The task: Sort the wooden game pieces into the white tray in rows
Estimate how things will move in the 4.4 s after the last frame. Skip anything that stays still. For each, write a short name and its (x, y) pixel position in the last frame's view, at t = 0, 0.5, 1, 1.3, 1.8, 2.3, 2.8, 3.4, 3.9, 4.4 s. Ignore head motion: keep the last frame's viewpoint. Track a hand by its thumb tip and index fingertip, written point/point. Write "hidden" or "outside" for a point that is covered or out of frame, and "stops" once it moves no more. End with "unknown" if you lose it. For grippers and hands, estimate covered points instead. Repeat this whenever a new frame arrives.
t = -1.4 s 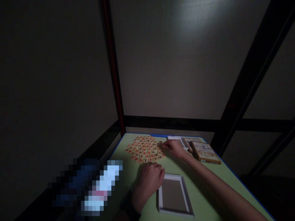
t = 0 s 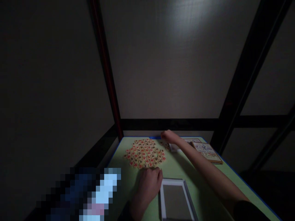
round wooden game piece: hidden hidden hidden hidden hidden (172, 163) (161, 183) (161, 185) (164, 181) (163, 185)
left hand: (159, 171)/(159, 178) (160, 172)/(160, 178) (160, 172)/(160, 178) (159, 171)/(160, 178) (160, 172)/(160, 179) (158, 173)/(160, 180) (157, 175)/(159, 183) (157, 178)/(159, 184) (159, 181)/(162, 185) (166, 190)/(164, 181)
right hand: (164, 138)/(161, 140) (167, 149)/(161, 144) (166, 151)/(159, 141) (165, 142)/(162, 139) (178, 155)/(172, 154) (178, 167)/(169, 166) (163, 191)/(162, 184) (165, 189)/(162, 188) (166, 187)/(165, 186) (158, 145)/(154, 145)

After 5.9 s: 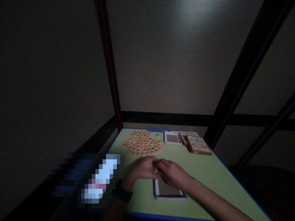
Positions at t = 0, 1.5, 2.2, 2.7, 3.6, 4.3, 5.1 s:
round wooden game piece: (156, 169) (157, 167) (157, 169) (157, 168) (157, 168) (158, 169) (163, 168)
left hand: (155, 176)/(155, 168) (157, 172)/(158, 170) (158, 174)/(158, 170) (159, 175)/(158, 169) (159, 174)/(158, 169) (157, 175)/(159, 170) (162, 171)/(162, 169)
right hand: (161, 173)/(157, 172) (170, 143)/(165, 141) (151, 137)/(152, 135) (163, 142)/(160, 141) (153, 137)/(151, 136) (151, 140)/(148, 137) (173, 170)/(168, 173)

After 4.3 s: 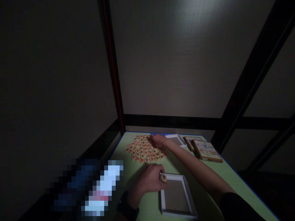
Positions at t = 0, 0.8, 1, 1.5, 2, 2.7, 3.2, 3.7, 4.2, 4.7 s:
round wooden game piece: (164, 178) (169, 176) (168, 176) (169, 176) (169, 176) (168, 176) (168, 175) stops
left hand: (164, 185)/(165, 178) (168, 180)/(168, 178) (170, 181)/(168, 175) (169, 185)/(169, 174) (167, 181)/(169, 176) (168, 180)/(169, 177) (168, 180)/(168, 174) (169, 179)/(167, 174) (170, 179)/(169, 175) (168, 179)/(170, 175)
right hand: (155, 144)/(151, 142) (181, 180)/(176, 183) (179, 184)/(171, 179) (180, 182)/(176, 179) (179, 181)/(176, 179) (178, 183)/(174, 179) (179, 182)/(176, 179) (177, 181)/(173, 176) stops

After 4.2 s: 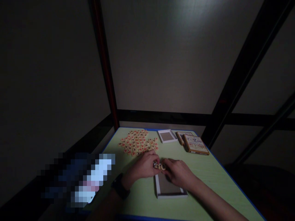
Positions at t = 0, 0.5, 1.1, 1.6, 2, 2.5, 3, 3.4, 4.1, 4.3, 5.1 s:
round wooden game piece: hidden hidden hidden hidden hidden (144, 138) (162, 170) (160, 175) stops
round wooden game piece: hidden hidden hidden hidden (138, 152) (137, 153) (148, 148) (152, 152) (155, 153) (156, 152) (165, 171)
left hand: (159, 170)/(158, 167) (157, 169)/(159, 166) (158, 169)/(159, 163) (156, 159)/(159, 161) (136, 154)/(137, 149) (137, 157)/(138, 155) (148, 150)/(149, 150) (153, 154)/(155, 151) (155, 156)/(157, 152) (159, 156)/(158, 149) (157, 168)/(159, 163)
right hand: (166, 171)/(163, 168) (165, 171)/(162, 167) (167, 172)/(161, 163) (155, 144)/(154, 147) (151, 143)/(147, 143) (149, 143)/(147, 143) (165, 170)/(164, 169) (166, 180)/(162, 172) (164, 175)/(162, 172) (164, 166)/(162, 165) (168, 176)/(161, 171)

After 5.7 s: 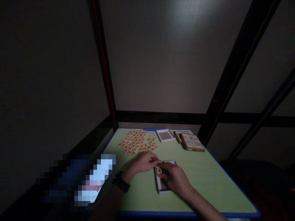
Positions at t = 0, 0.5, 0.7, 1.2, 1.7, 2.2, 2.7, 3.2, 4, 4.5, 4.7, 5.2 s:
left hand: (156, 162)/(159, 164) (155, 162)/(159, 166) (155, 160)/(158, 165) (144, 152)/(148, 155) (146, 163)/(151, 163) (149, 160)/(151, 163) (152, 161)/(151, 165) (153, 158)/(153, 161) (155, 160)/(156, 166) (154, 163)/(156, 167) (156, 161)/(156, 167) (157, 166)/(157, 166)
right hand: (162, 174)/(156, 166) (163, 175)/(157, 167) (162, 176)/(157, 166) (165, 147)/(159, 140) (159, 143)/(154, 142) (156, 137)/(152, 138) (157, 142)/(154, 144) (159, 143)/(155, 147) (164, 175)/(159, 172) (166, 178)/(159, 173) (170, 180)/(164, 175) (167, 169)/(164, 168)

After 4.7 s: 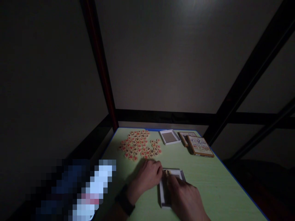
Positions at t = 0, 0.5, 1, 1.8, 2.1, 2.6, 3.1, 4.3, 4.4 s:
round wooden game piece: hidden (161, 173) (162, 175) (163, 179) (163, 181) (168, 184) (167, 187) (169, 182) (161, 173)
round wooden game piece: hidden hidden hidden (168, 187) (171, 187) (175, 186) (175, 190) hidden hidden
left hand: (159, 167)/(160, 173) (161, 173)/(161, 172) (162, 179)/(162, 173) (161, 173)/(162, 173) (169, 186)/(167, 177) (167, 191)/(167, 186) (166, 191)/(166, 190) (169, 190)/(165, 185) (161, 178)/(159, 175)
right hand: (175, 189)/(168, 183) (172, 177)/(169, 175) (170, 176)/(167, 174) (176, 194)/(164, 185) (179, 193)/(167, 182) (179, 192)/(174, 192) (181, 197)/(172, 193) (185, 169)/(185, 171) (181, 163)/(180, 165)

